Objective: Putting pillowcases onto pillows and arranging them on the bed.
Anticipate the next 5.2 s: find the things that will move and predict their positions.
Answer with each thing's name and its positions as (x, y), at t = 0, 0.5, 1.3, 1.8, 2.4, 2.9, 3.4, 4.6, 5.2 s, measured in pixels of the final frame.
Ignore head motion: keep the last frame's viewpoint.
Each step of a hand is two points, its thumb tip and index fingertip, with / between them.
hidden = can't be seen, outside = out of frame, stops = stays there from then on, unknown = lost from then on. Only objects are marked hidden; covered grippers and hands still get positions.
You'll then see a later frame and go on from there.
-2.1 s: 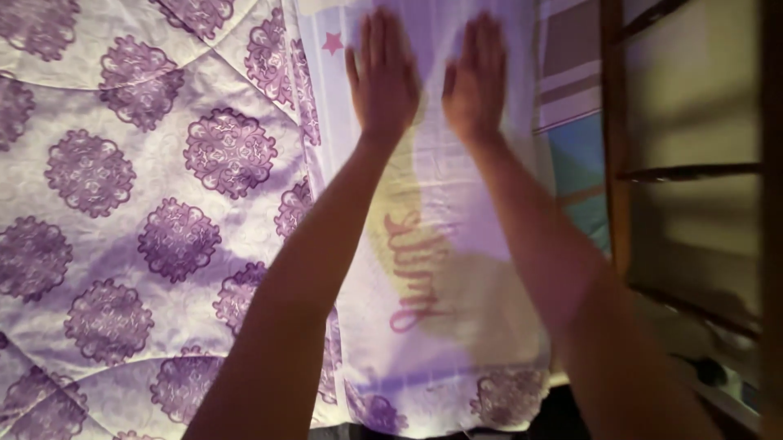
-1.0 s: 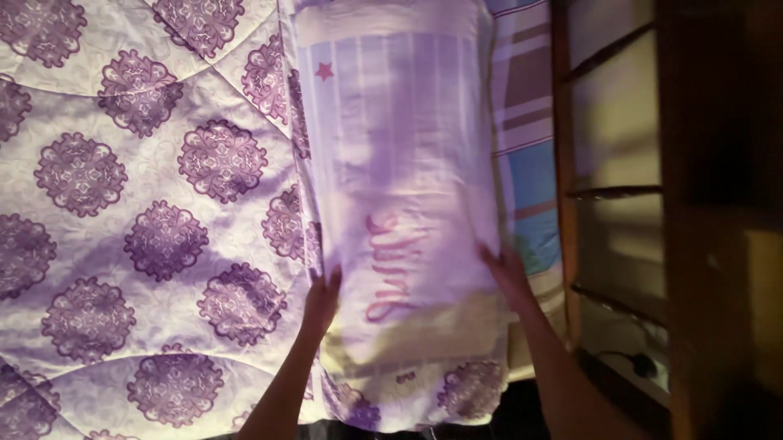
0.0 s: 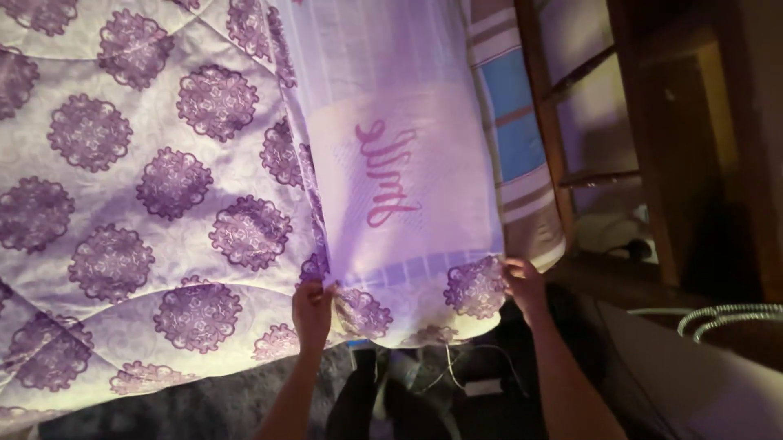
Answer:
lilac "smile" pillow: (391, 116) (407, 168) stops
white and purple floral comforter: (153, 196) (148, 248) (152, 270) (176, 264) (145, 272) (147, 283) (160, 284) (166, 278) (202, 283)
left hand: (337, 289)/(330, 288) (361, 333)/(357, 334) (353, 325)/(352, 315) (342, 306)/(339, 301) (339, 319)/(346, 318) (387, 374)/(374, 352) (338, 302)/(335, 295) (370, 338)/(365, 325) (358, 309)/(352, 306)
right hand: (497, 268)/(499, 265) (477, 302)/(509, 284) (489, 300)/(499, 292) (486, 285)/(496, 277) (483, 287)/(488, 284) (480, 323)/(481, 316) (490, 265)/(496, 264) (484, 308)/(489, 307) (500, 279)/(504, 275)

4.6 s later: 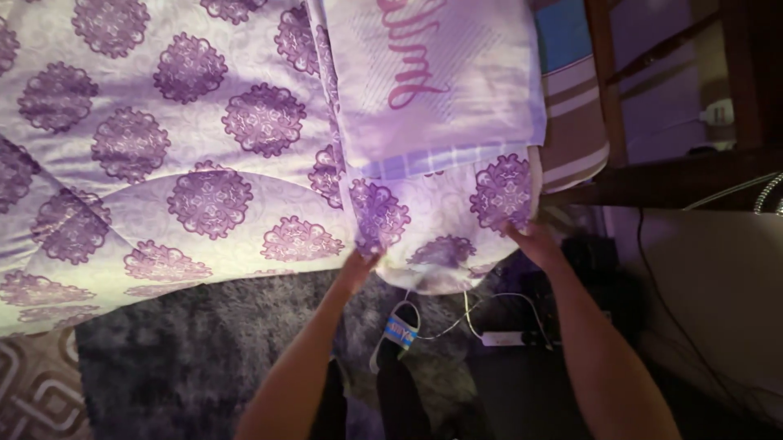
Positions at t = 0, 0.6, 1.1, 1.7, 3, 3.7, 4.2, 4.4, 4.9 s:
white and purple floral comforter: (165, 134) (196, 138) (259, 142) (200, 140) outside stops
left hand: (380, 253)/(375, 244) (368, 216)/(363, 215) (358, 196)/(362, 205) (343, 242)/(343, 249) outside outside outside outside outside
right hand: (504, 228)/(509, 231) (525, 195)/(530, 193) (530, 190)/(528, 187) (509, 209)/(512, 208) outside outside outside outside outside

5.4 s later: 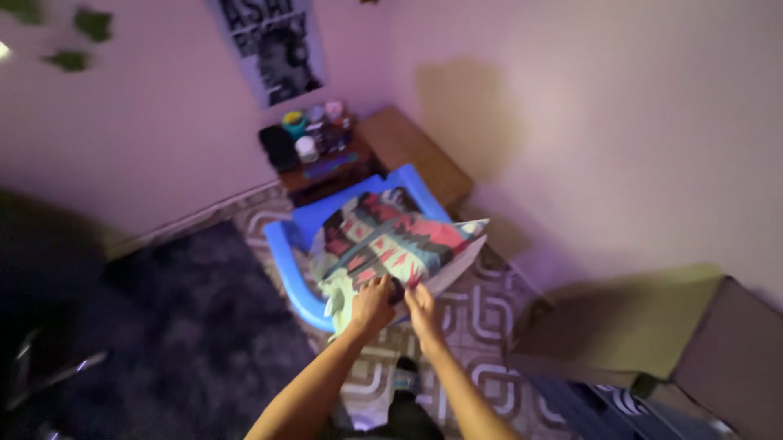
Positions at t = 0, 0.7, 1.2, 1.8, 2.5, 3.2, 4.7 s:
pink, black and blue patterned pillow: (391, 242) (363, 225) outside outside outside outside hidden
left hand: (392, 306)/(389, 283) (340, 304)/(339, 281) outside outside unknown
right hand: (408, 293)/(413, 285) (378, 251)/(375, 241) outside outside outside unknown

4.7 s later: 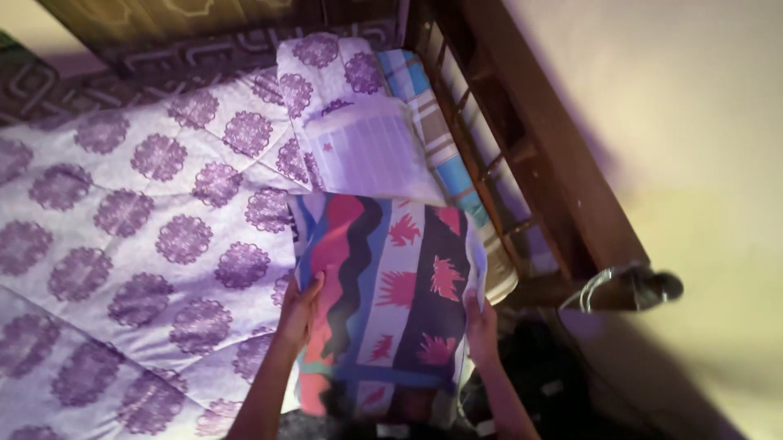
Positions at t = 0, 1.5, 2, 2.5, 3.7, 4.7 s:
pink, black and blue patterned pillow: (385, 312) (386, 179) (386, 162) (387, 183) (394, 199) (387, 183)
left hand: (319, 280)/(314, 263) (347, 210)/(347, 227) (347, 187)/(341, 184) (358, 261)/(358, 269) (360, 246)/(346, 244) (349, 214)/(353, 218)
right hand: (471, 294)/(463, 302) (447, 190)/(448, 196) (450, 163)/(448, 160) (459, 245)/(453, 245) (468, 218)/(468, 226) (447, 203)/(446, 196)

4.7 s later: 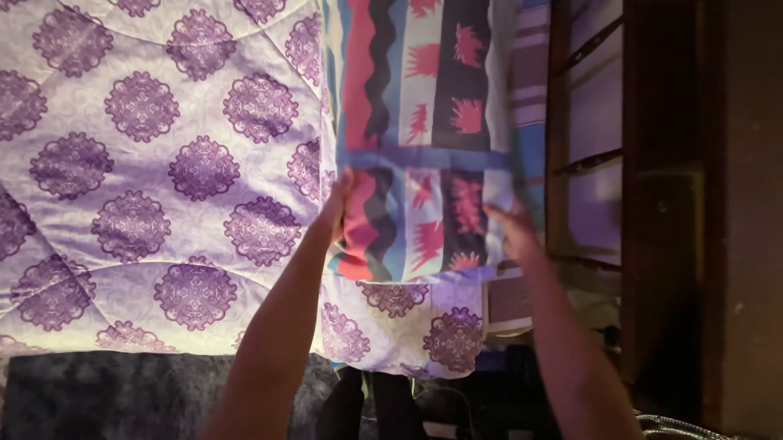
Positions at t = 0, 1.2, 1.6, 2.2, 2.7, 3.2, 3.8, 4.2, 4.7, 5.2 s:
pink, black and blue patterned pillow: (418, 141) (415, 165) (416, 167) (425, 151) (417, 166) (422, 157) (416, 156) (422, 148) (421, 157) (410, 163)
left hand: (349, 167)/(357, 171) (347, 259)/(345, 261) (346, 281)/(339, 273) (373, 166)/(374, 162) (346, 266)/(347, 271) (344, 287)/(341, 289) (325, 308)/(327, 300) (323, 295)/(326, 294) (318, 312)/(322, 308) (300, 240)/(292, 237)
right hand: (491, 202)/(494, 190) (490, 271)/(487, 270) (490, 268)/(490, 270) (497, 205)/(489, 201) (480, 282)/(485, 274) (511, 286)/(506, 286) (508, 282)/(498, 279) (504, 298)/(498, 294) (510, 312)/(506, 308) (511, 233)/(514, 229)

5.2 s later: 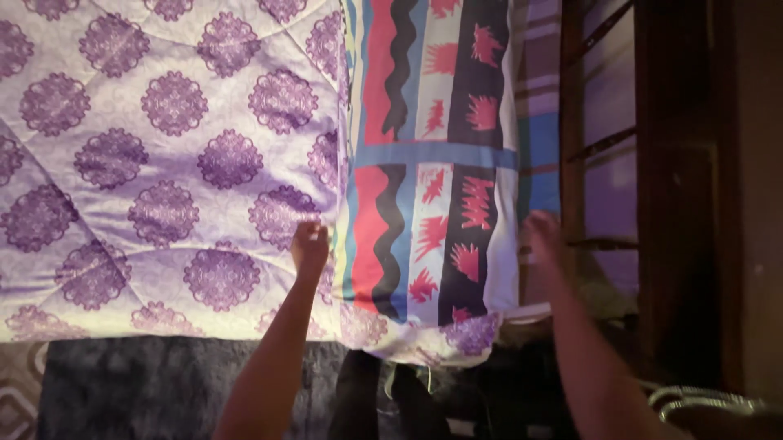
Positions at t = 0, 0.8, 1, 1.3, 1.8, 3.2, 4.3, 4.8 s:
pink, black and blue patterned pillow: (428, 153) (437, 154) (430, 155) (427, 152) (428, 145) (420, 138) (417, 119) (418, 120)
left hand: (325, 226)/(318, 224) (377, 30)/(373, 45) (370, 32)/(364, 35) (361, 31)/(353, 26) (360, 75)/(365, 78) (339, 65)/(353, 68) (346, 198)/(347, 212) (343, 222)/(343, 232)
right hand: (529, 219)/(532, 214) (535, 68)/(514, 75) (538, 50)/(517, 56) (515, 39)/(509, 47) (508, 70)/(506, 78) (508, 73)/(501, 77) (501, 203)/(493, 210) (508, 221)/(501, 224)

